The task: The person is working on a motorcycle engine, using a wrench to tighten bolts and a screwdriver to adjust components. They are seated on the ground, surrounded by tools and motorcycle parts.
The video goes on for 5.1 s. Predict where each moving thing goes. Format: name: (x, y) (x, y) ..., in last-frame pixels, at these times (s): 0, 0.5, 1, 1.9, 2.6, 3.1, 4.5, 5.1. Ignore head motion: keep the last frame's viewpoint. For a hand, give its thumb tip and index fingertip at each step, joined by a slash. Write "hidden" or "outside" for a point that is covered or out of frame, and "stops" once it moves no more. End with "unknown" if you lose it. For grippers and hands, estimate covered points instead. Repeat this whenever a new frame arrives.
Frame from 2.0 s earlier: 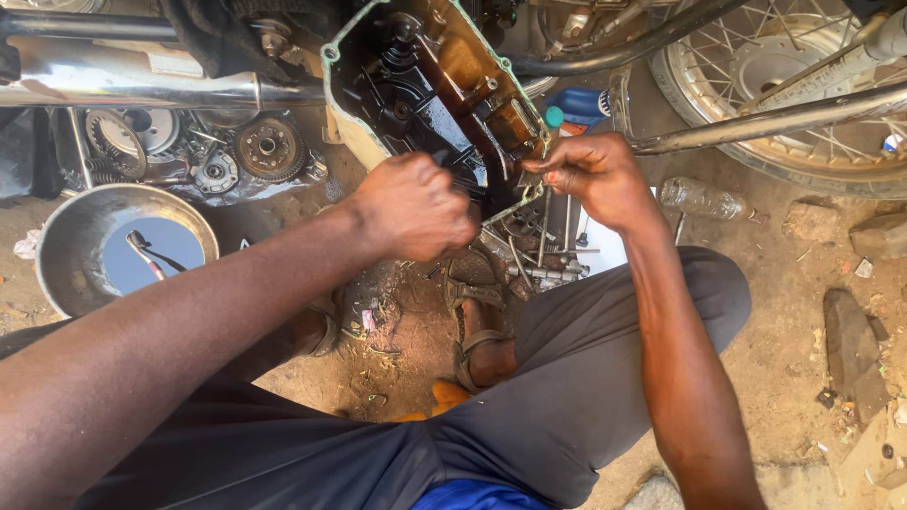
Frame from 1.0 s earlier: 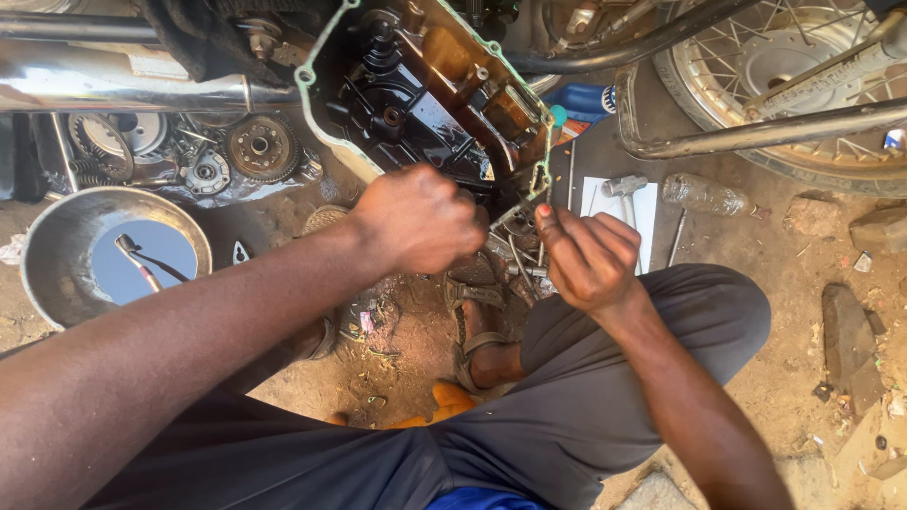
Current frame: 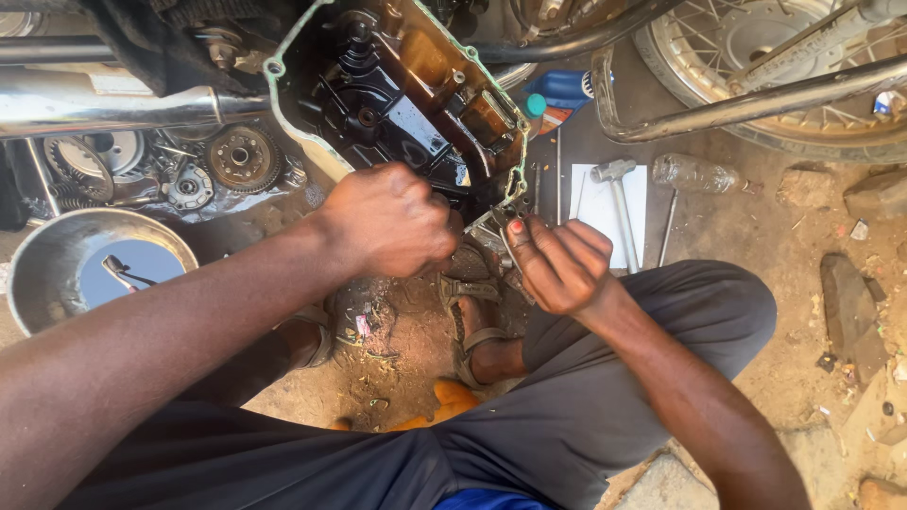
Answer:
left hand: (419, 243)/(400, 238) (405, 246)/(386, 239) (398, 243)/(379, 240) (422, 258)/(405, 248) (424, 258)/(402, 248) (407, 247)/(390, 239) (408, 244)/(393, 240) (420, 243)/(409, 242)
right hand: (527, 234)/(523, 219) (547, 202)/(539, 197) (536, 255)/(543, 242) (411, 243)/(430, 222) (456, 229)/(454, 215) (582, 262)/(575, 250) (574, 277)/(572, 278) (587, 273)/(583, 280)

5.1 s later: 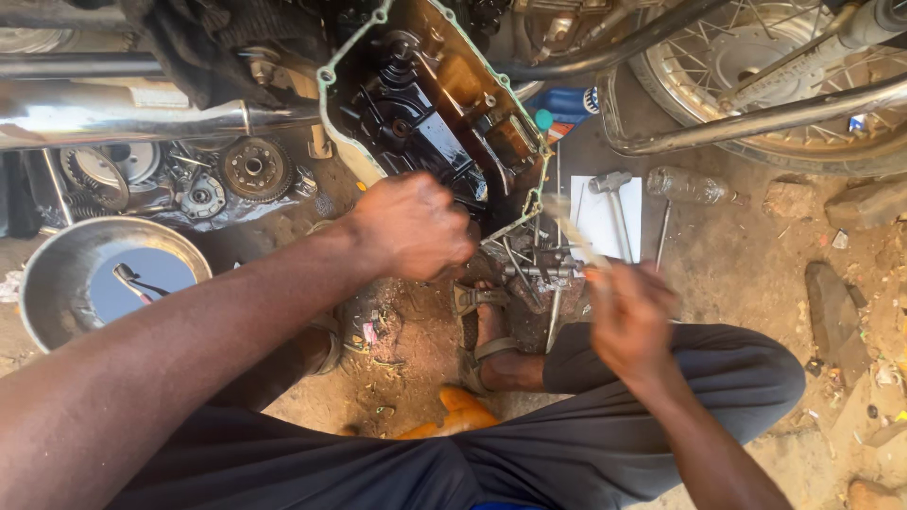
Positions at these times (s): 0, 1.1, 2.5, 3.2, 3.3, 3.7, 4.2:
open-ended steel wrench: (585, 249) (591, 243) (624, 266) (655, 231) (584, 212) (633, 202) (590, 207)
left hand: (440, 249)/(428, 249) (437, 248)/(423, 245) (440, 254)/(422, 245) (428, 267)/(385, 245) (425, 275)/(368, 245) (414, 279)/(362, 245) (410, 276)/(359, 241)
right hand: (599, 277)/(595, 284) (605, 266)/(597, 265) (620, 286)/(611, 276) (650, 242)/(636, 238) (597, 238)/(597, 240) (645, 225)/(638, 223) (613, 234)/(609, 236)

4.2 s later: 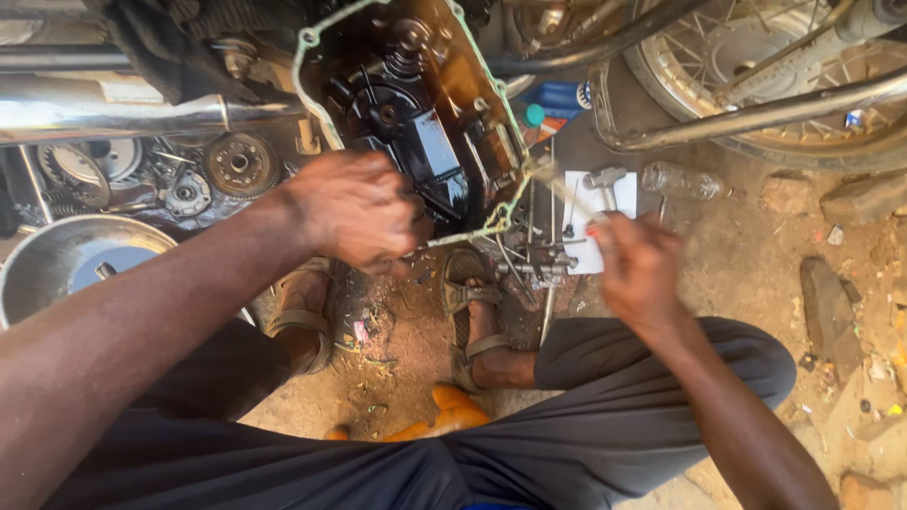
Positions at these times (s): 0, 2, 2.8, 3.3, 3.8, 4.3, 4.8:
oily engine cover with green gasket: (414, 116) (435, 121) (434, 110) (426, 144) (453, 129) stops
open-ended steel wrench: (581, 205) hidden hidden (578, 133) (571, 136) (591, 178) (541, 250)
left hand: (396, 277)/(344, 241) (452, 242)/(432, 183) (393, 173)/(302, 91) (336, 137)/(352, 44) (366, 119)/(377, 41) (398, 95)/(384, 81) (373, 137)/(376, 99)

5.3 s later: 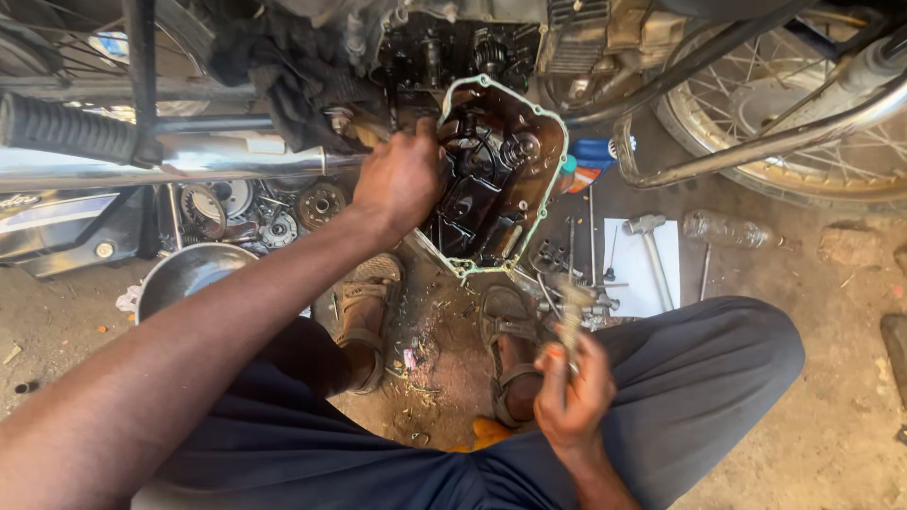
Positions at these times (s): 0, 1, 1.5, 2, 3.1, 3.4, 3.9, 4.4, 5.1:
oily engine cover with green gasket: (492, 176) (494, 176) (499, 175) (501, 179) (508, 185) (504, 185) (501, 183) (512, 188) (504, 188)
open-ended steel wrench: (571, 333) (513, 286) (562, 313) (551, 290) (528, 290) (539, 296) (529, 290) (514, 301) (539, 289)
left hand: (430, 152)/(423, 137) (410, 160)/(425, 135) (417, 161)/(427, 136) (423, 165)/(426, 127) (427, 182)/(436, 138) (424, 184)/(432, 134) (421, 177)/(427, 137) (420, 184)/(443, 127) (421, 163)/(441, 129)
right hand: (554, 343)/(563, 324) (519, 317)/(524, 309) (550, 322)/(548, 317) (536, 305)/(530, 305) (517, 317)/(509, 314) (516, 317)/(507, 312) (519, 316)/(509, 312) (511, 322)/(506, 322) (540, 303)/(536, 300)

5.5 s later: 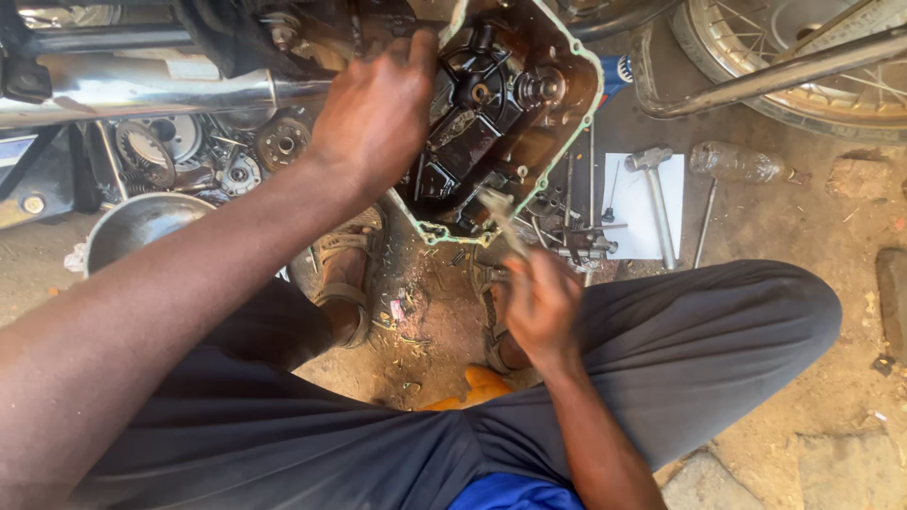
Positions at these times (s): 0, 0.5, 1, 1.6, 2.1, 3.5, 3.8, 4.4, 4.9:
open-ended steel wrench: (510, 235) (504, 229) (500, 231) (521, 266) (519, 263) (516, 274) (518, 276) (533, 288) (508, 277)
left hand: (390, 87)/(411, 44) (401, 91)/(416, 47) (397, 95)/(412, 49) (394, 83)/(410, 36) (384, 84)/(411, 28) (393, 84)/(405, 41) (400, 78)/(408, 40) (392, 90)/(391, 42) (376, 96)/(389, 39)
right hand: (516, 260)/(512, 262) (510, 255)/(504, 261) (505, 252)/(508, 253) (522, 289)/(520, 288) (521, 291)/(526, 300) (517, 299)/(507, 299) (514, 303)/(498, 305) (507, 314)/(496, 311) (494, 313)/(484, 301)

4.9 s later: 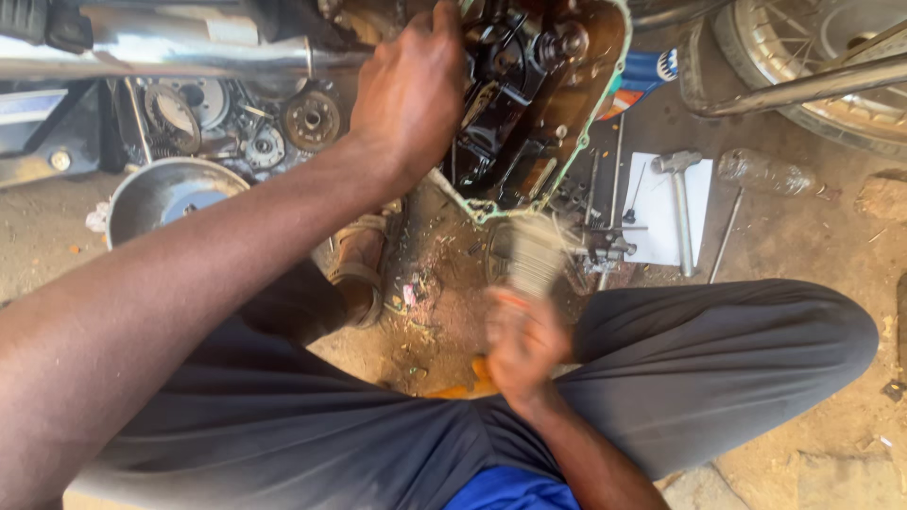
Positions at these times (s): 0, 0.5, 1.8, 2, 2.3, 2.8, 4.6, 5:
oily engine cover with green gasket: (527, 96) (526, 100) (478, 78) (471, 78) (511, 88) (522, 82) hidden (507, 70)
open-ended steel wrench: (533, 269) (515, 263) (571, 296) (571, 296) (571, 296) (571, 296) hidden hidden
left hand: (417, 73)/(435, 15) (424, 68)/(435, 24) (431, 197)/(453, 153) (433, 202)/(420, 177) (513, 226)/(469, 208) (542, 215)/(535, 192) unknown
right hand: (516, 304)/(506, 291) (495, 304)/(487, 296) (618, 251)/(621, 244) (593, 241)/(602, 237) (602, 234)/(608, 233) (623, 202)/(640, 190) unknown

